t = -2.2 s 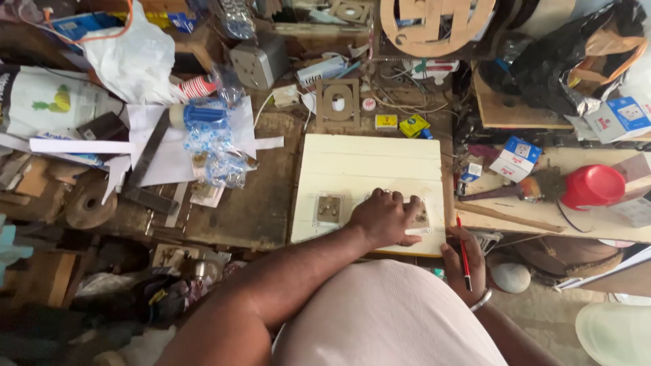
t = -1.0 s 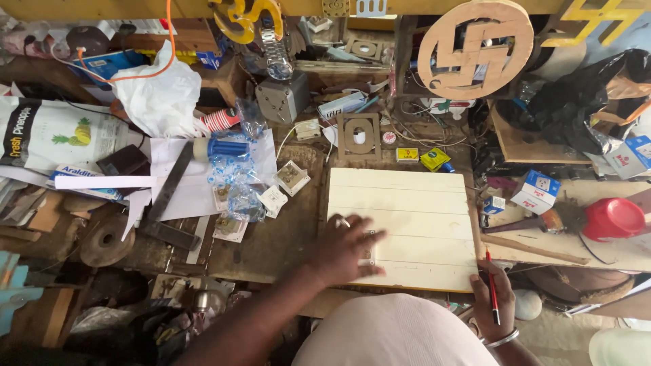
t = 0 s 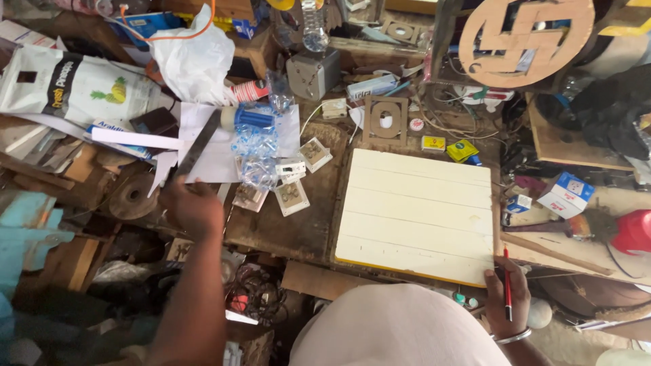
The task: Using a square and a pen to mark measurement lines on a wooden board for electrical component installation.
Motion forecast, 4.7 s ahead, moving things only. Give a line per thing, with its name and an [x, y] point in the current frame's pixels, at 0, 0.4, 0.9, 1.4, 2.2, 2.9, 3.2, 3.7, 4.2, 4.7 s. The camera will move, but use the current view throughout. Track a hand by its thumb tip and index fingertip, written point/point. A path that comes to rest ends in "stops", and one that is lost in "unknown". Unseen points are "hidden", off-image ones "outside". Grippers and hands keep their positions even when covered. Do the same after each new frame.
metal try square: [195, 153] [189, 157] [176, 151] [340, 191] [458, 252] [454, 247] stops
red pencil: [507, 285] [506, 285] [505, 290] [499, 288] [496, 296] [513, 297] [524, 302] [516, 302] stops
left hand: [198, 181]/[182, 179] [199, 188]/[169, 196] [176, 174]/[165, 174] [336, 236]/[332, 212] [429, 292]/[452, 286] [420, 290]/[450, 284] [419, 292]/[450, 284] [417, 296]/[450, 288] [420, 289]/[449, 282] [420, 286]/[449, 281]
right hand: [491, 272]/[498, 260] [490, 273]/[496, 260] [487, 278]/[494, 264] [464, 294]/[494, 262] [465, 298]/[485, 269] [484, 293]/[492, 266] [499, 287]/[490, 273] [490, 291]/[490, 282] stops

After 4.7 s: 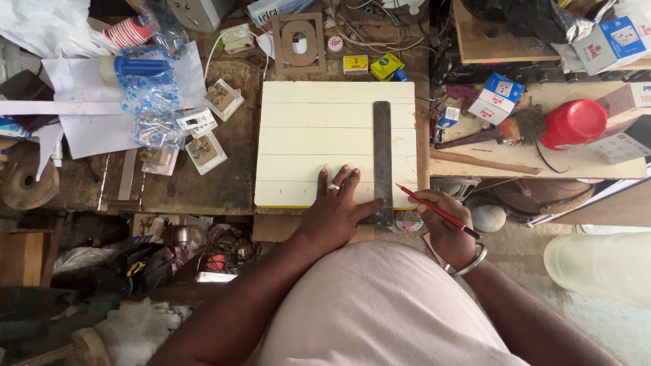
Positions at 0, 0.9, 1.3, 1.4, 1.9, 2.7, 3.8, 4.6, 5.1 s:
metal try square: [382, 167] [387, 180] [386, 167] [387, 166] [388, 166] [380, 167] [345, 148] stops
red pencil: [437, 210] [319, 164] [387, 118] [434, 131] [477, 183] [474, 152] [434, 160] stops
white paper sheet: [107, 104] [107, 104] [107, 104] [107, 104] [107, 104] [107, 104] [107, 104] [108, 117] [16, 56]
long white strip: [47, 108] [47, 108] [47, 108] [47, 108] [47, 108] [47, 108] [47, 108] [44, 109] [1, 44]
left hand: [356, 212]/[384, 200] [364, 220]/[383, 203] [364, 223]/[385, 203] [365, 224]/[384, 203] [366, 213]/[387, 202] [357, 226]/[377, 204] [154, 144]/[132, 130] [71, 114]/[87, 119] [80, 87]/[120, 81]
right hand: [419, 204]/[416, 195] [343, 147]/[341, 138] [413, 135]/[416, 123] [452, 152]/[453, 137] [491, 201]/[494, 187] [496, 160]/[492, 146] [417, 180]/[422, 155] stops

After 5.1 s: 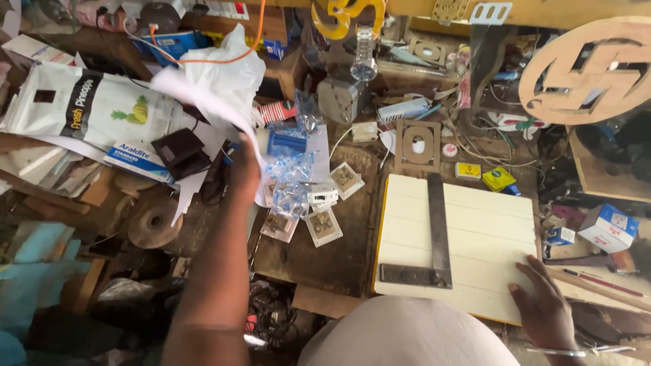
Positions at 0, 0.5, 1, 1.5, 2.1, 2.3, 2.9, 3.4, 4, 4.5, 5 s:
white paper sheet: [219, 107] [270, 141] [283, 143] [249, 159] stops
long white strip: [193, 91] [333, 153] [334, 141] [247, 166] [176, 143] [179, 134] [177, 148] [193, 143] stops
dark brown wallet: [182, 153] [182, 153] [182, 153] [182, 153] [176, 126] [177, 122] [180, 132] [190, 124] stops
blue and white Araldite box: [139, 161] [139, 161] [139, 161] [139, 161] [128, 150] [127, 147] [119, 155] [144, 149] stops
left hand: [238, 134]/[259, 134] [278, 151]/[268, 136] [279, 150]/[275, 140] [215, 175]/[210, 158] [170, 176]/[183, 151] [175, 175]/[181, 151] [162, 167]/[164, 168] [208, 192]/[190, 184] [203, 180]/[196, 173] [208, 175]/[201, 175] [159, 148]/[157, 151]
right hand: [513, 287]/[522, 265] [512, 283]/[520, 262] [512, 281]/[520, 263] [516, 281]/[525, 266] [512, 274]/[521, 265] [512, 273]/[521, 264] [513, 268]/[525, 259] [509, 269]/[522, 258] [518, 266]/[529, 258] [509, 270]/[518, 252] [531, 251]/[536, 244]

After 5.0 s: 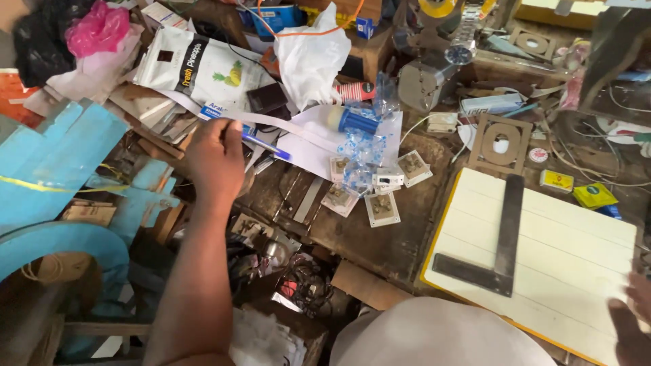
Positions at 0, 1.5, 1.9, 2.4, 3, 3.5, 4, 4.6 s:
blue pen: [260, 144] outside [642, 313] [634, 317] [640, 324] [626, 316] [620, 325] [635, 341]
left hand: [239, 122]/[236, 125] [521, 313]/[524, 321] [538, 313]/[546, 317] [553, 306]/[549, 306] [550, 316]/[555, 307] [559, 295]/[559, 285] [547, 306]/[542, 305] [532, 310]/[527, 289]
right hand: [609, 299]/[617, 292] outside [592, 318]/[625, 291] [575, 313]/[597, 313] [580, 324]/[593, 322] [592, 314]/[600, 304] [580, 323]/[593, 321] [605, 323]/[636, 328]

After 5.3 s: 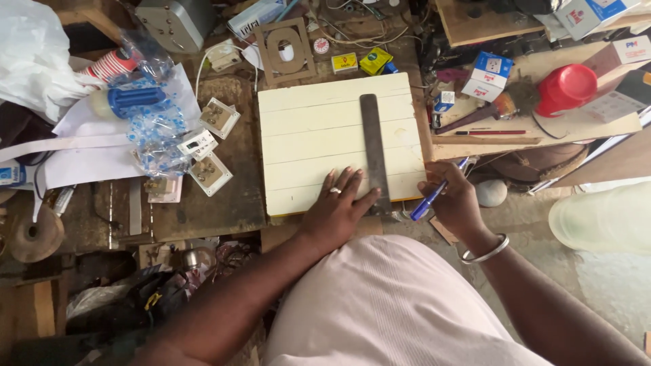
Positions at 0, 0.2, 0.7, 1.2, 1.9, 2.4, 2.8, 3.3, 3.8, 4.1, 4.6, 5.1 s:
metal try square: [375, 158] [383, 159] [388, 156] [387, 158] [386, 158] [385, 159] [384, 159] [384, 159] [384, 161] [383, 160] [358, 164] [358, 164]
blue pen: [438, 190] [438, 191] [434, 192] [466, 190] [453, 183] [449, 184] [445, 186] [442, 184] [434, 162] [432, 176] [424, 188] [423, 188]
left hand: [359, 208]/[378, 189] [371, 214]/[384, 192] [368, 208]/[388, 190] [368, 213]/[386, 195] [372, 213]/[385, 196] [373, 214]/[386, 196] [376, 217]/[386, 197] [374, 217]/[385, 199] [372, 217]/[386, 198] [373, 218]/[386, 199] [331, 216]/[357, 201] [336, 219]/[359, 203]
right hand: [421, 185]/[428, 167] [420, 187]/[428, 167] [417, 188]/[423, 170] [445, 171]/[445, 155] [419, 178]/[417, 176] [414, 183]/[416, 179] [411, 184]/[413, 179] [410, 181]/[412, 176] [406, 157]/[406, 152] [414, 165]/[411, 149] [409, 179]/[407, 165] [406, 181]/[405, 164]

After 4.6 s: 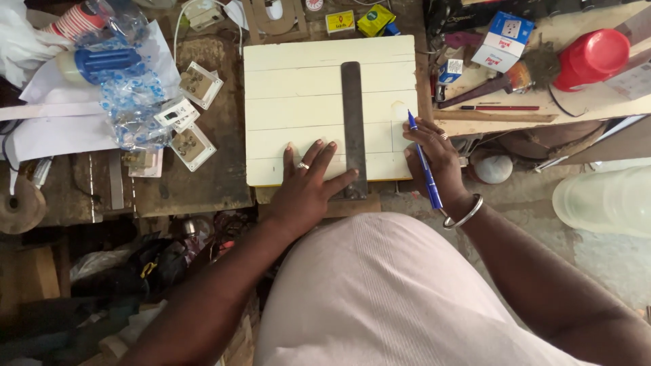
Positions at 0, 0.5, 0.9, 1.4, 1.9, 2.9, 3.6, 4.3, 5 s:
blue pen: [424, 161] [423, 161] [422, 169] [416, 170] [404, 141] [421, 140] [416, 143] [402, 111] [392, 113]
right hand: [409, 150]/[407, 135] [406, 153]/[405, 135] [387, 168]/[388, 161] [381, 167]/[384, 160] [377, 135]/[377, 128] [388, 136]/[391, 130] [389, 131]/[389, 118] [376, 106]/[379, 99] [372, 105]/[373, 97]

